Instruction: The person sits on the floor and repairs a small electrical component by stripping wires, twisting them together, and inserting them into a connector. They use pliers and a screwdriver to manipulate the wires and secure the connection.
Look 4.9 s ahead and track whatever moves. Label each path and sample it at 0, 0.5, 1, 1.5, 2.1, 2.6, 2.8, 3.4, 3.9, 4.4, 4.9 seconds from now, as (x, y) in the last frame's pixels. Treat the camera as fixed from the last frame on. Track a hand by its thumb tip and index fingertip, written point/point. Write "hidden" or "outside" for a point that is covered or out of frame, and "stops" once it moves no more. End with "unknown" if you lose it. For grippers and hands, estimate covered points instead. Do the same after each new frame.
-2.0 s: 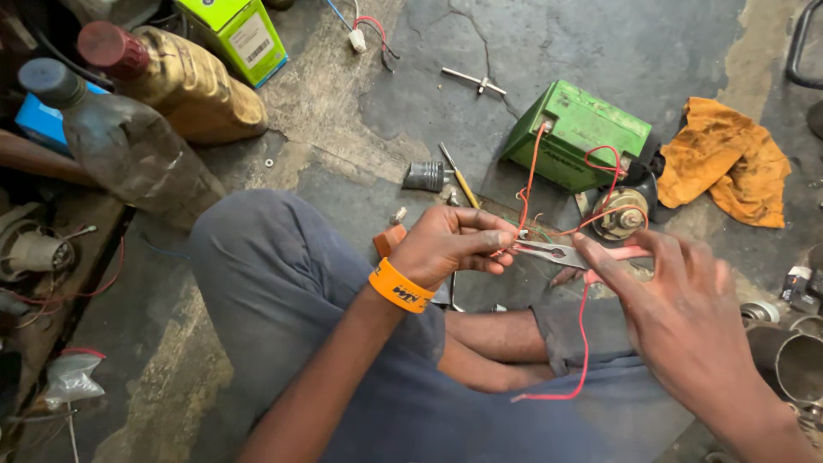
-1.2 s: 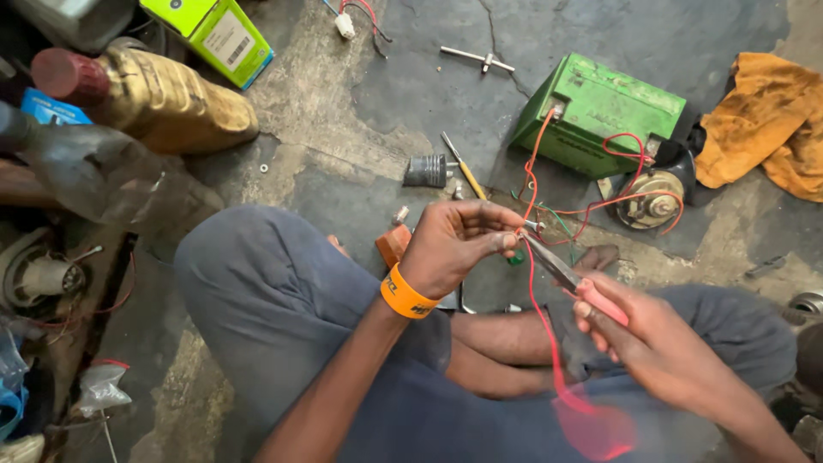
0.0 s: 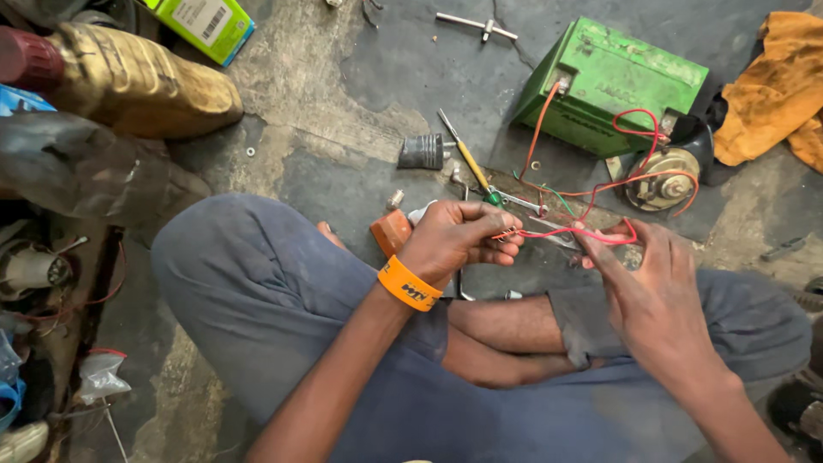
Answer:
pink-handled needle-nose pliers: (581, 242) (578, 254) (578, 271) (578, 277) (580, 279) (578, 283) (573, 290) (561, 316) (553, 306) (577, 298) (619, 325)
red wire lead with contact end: (566, 231) (544, 203) (559, 214) (574, 210) (581, 215) (568, 201) (558, 206) (556, 218) (533, 213) (532, 289) (537, 287)
left hand: (504, 219)/(518, 227) (504, 220)/(516, 226) (508, 227)/(518, 233) (508, 227)/(520, 227) (513, 240)/(529, 231) (515, 243)/(528, 235) (519, 247)/(532, 235) (529, 259)/(538, 247) (526, 240)/(533, 227) (515, 225)/(527, 228) (509, 220)/(522, 224)
right hand: (611, 272)/(580, 225) (606, 287)/(571, 233) (591, 298)/(564, 243) (594, 305)/(570, 253) (595, 305)/(574, 251) (587, 305)/(574, 254) (581, 317)/(573, 265) (577, 332)/(549, 328) (556, 332)/(542, 292) (595, 325)/(578, 299) (615, 359)/(591, 296)

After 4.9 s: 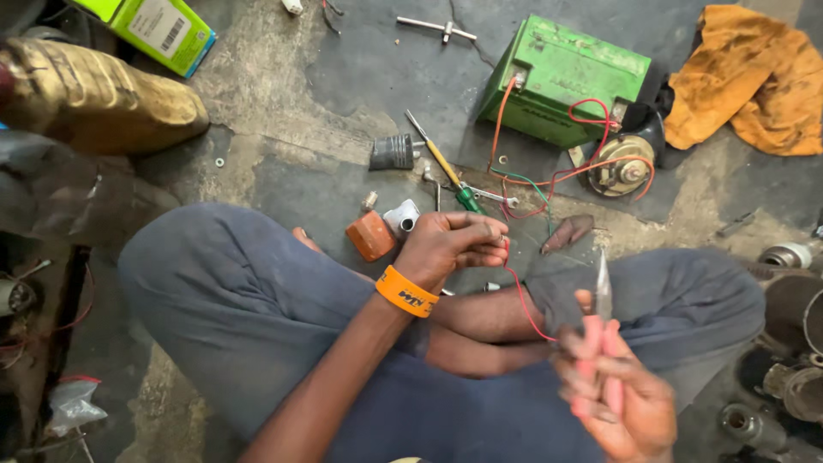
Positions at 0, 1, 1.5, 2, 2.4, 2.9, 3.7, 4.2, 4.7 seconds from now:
pink-handled needle-nose pliers: (602, 328) (567, 265) (574, 300) (595, 269) (580, 267) (579, 300) (607, 270) (640, 236) (640, 236)
red wire lead with contact end: (521, 293) (535, 317) (504, 340) (556, 314) (539, 303) (495, 322) (469, 304) (496, 282) (504, 271)
left hand: (490, 229)/(503, 231) (500, 230)/(507, 230) (510, 253)/(518, 242) (509, 240)/(519, 233) (512, 239)/(519, 228) (517, 246)/(524, 233) (504, 248)/(512, 224) (512, 256)/(523, 244) (503, 251)/(507, 241)
right hand: (600, 363)/(573, 300) (612, 295)/(566, 238) (563, 312)/(561, 307) (610, 302)/(589, 247) (594, 293)/(573, 245) (567, 317)/(555, 308) (609, 284)/(602, 253) (552, 233)/(524, 231) (547, 236)/(547, 212)

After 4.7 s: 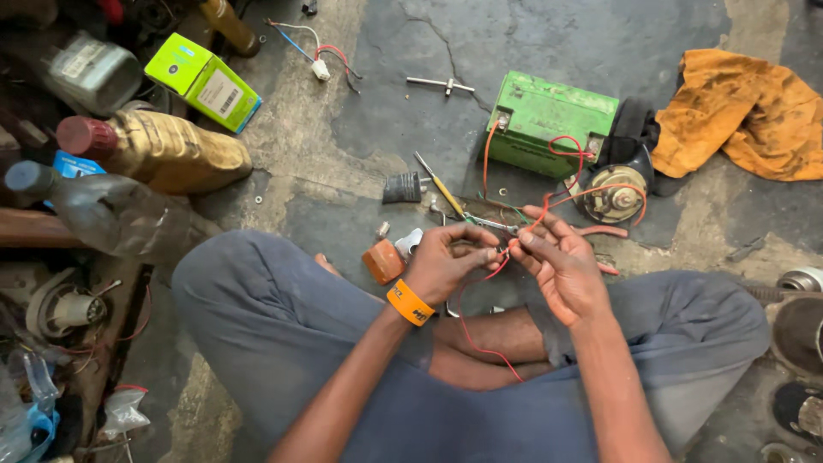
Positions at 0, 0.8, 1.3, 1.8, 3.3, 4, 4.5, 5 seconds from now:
left hand: (489, 254)/(493, 244) (493, 244)/(500, 240) (492, 243)/(498, 239) (487, 241)/(492, 233) (504, 264)/(503, 253) (499, 261)/(500, 242) (500, 253)/(503, 237) (498, 245)/(498, 230)
right hand: (530, 238)/(530, 216) (541, 234)/(539, 221) (539, 228)/(540, 220) (539, 235)/(535, 222) (535, 236)/(532, 216) (544, 228)/(536, 215) (529, 240)/(516, 238) (531, 240)/(521, 237)

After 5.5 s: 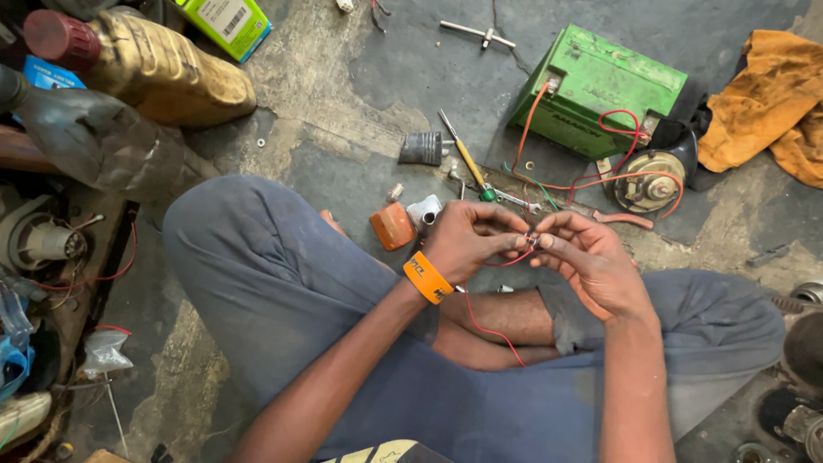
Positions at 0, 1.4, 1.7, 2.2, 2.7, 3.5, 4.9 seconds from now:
red wire lead with contact end: (514, 261) (495, 261) (508, 249) (517, 228) (516, 210) (524, 225) (515, 253)
left hand: (521, 240)/(526, 231) (523, 228)/(523, 218) (515, 217)/(514, 211) (513, 208)/(508, 199) (493, 180)/(482, 173) (506, 195)/(507, 175) (470, 234)/(479, 228)
right hand: (545, 240)/(539, 229) (537, 241)/(534, 233) (527, 243)/(523, 235) (558, 226)/(545, 214) (536, 268)/(545, 263) (552, 226)/(528, 225) (523, 264)/(528, 282)

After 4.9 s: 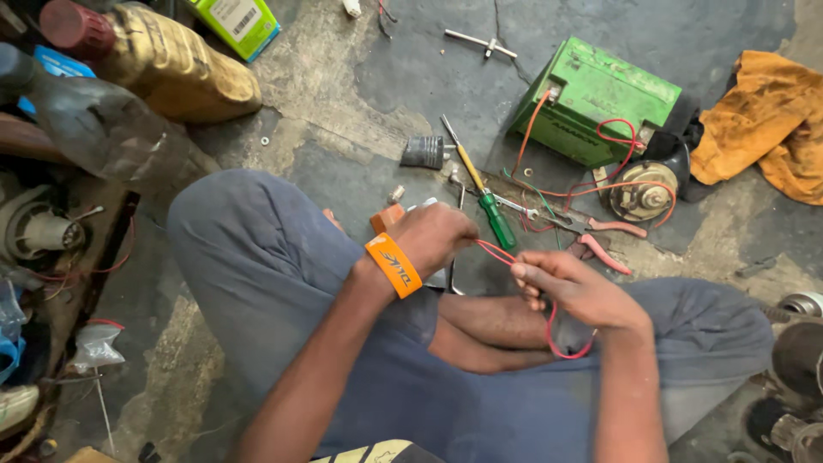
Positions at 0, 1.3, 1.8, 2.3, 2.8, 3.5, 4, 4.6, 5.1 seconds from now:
red wire lead with contact end: (509, 260) (488, 193) (484, 179) (489, 166) (498, 170) (515, 191) (525, 209) (487, 175) (482, 174)
small silver bulb socket: hidden (540, 242) (526, 238) (543, 225) (553, 213) (553, 213) (537, 240) (545, 225) (545, 211)
left hand: (466, 239)/(474, 234) (440, 189)/(439, 186) (439, 184)/(441, 181) (438, 179)/(435, 178) (435, 201)/(431, 198) (480, 221)/(478, 216) (505, 245)/(542, 211) (499, 211)/(511, 208) (462, 218)/(457, 170)
right hand: (517, 271)/(520, 289) (543, 245)/(542, 231) (528, 239)/(521, 226) (547, 226)/(538, 212) (550, 225)/(552, 202) (550, 219)/(552, 201) (534, 249)/(523, 236) (547, 230)/(535, 214) (548, 220)/(555, 207)

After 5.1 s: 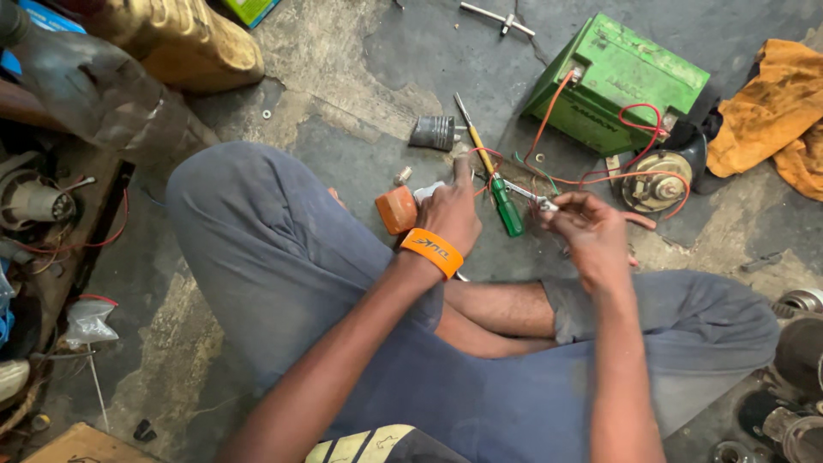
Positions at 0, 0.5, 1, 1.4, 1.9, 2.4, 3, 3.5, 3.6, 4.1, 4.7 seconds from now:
red wire lead with contact end: (486, 165) (485, 167) (498, 207) (500, 205) (503, 211) (494, 200) (489, 194) (487, 192) (489, 190) (498, 197) (515, 221)
small silver bulb socket: (545, 206) (506, 212) (535, 204) (526, 209) (523, 213) (511, 220) (508, 222) (511, 223) (512, 221) (515, 223) (543, 206)
left hand: (462, 208)/(460, 158) (475, 203)/(492, 184) (500, 216)/(498, 208) (501, 222)/(498, 215) (504, 225)/(496, 226) (504, 228)/(503, 222) (493, 228)/(509, 211) (495, 226)/(503, 230) (500, 223)/(504, 229) (502, 232)/(507, 234) (509, 213)/(504, 224)
right hand: (549, 215)/(556, 202) (497, 217)/(502, 208) (534, 219)/(528, 193) (532, 219)/(530, 195) (528, 227)/(525, 203) (524, 230)/(518, 210) (521, 236)/(519, 214) (525, 232)/(523, 210) (525, 234)/(520, 211) (529, 231)/(523, 209) (557, 208)/(551, 192)

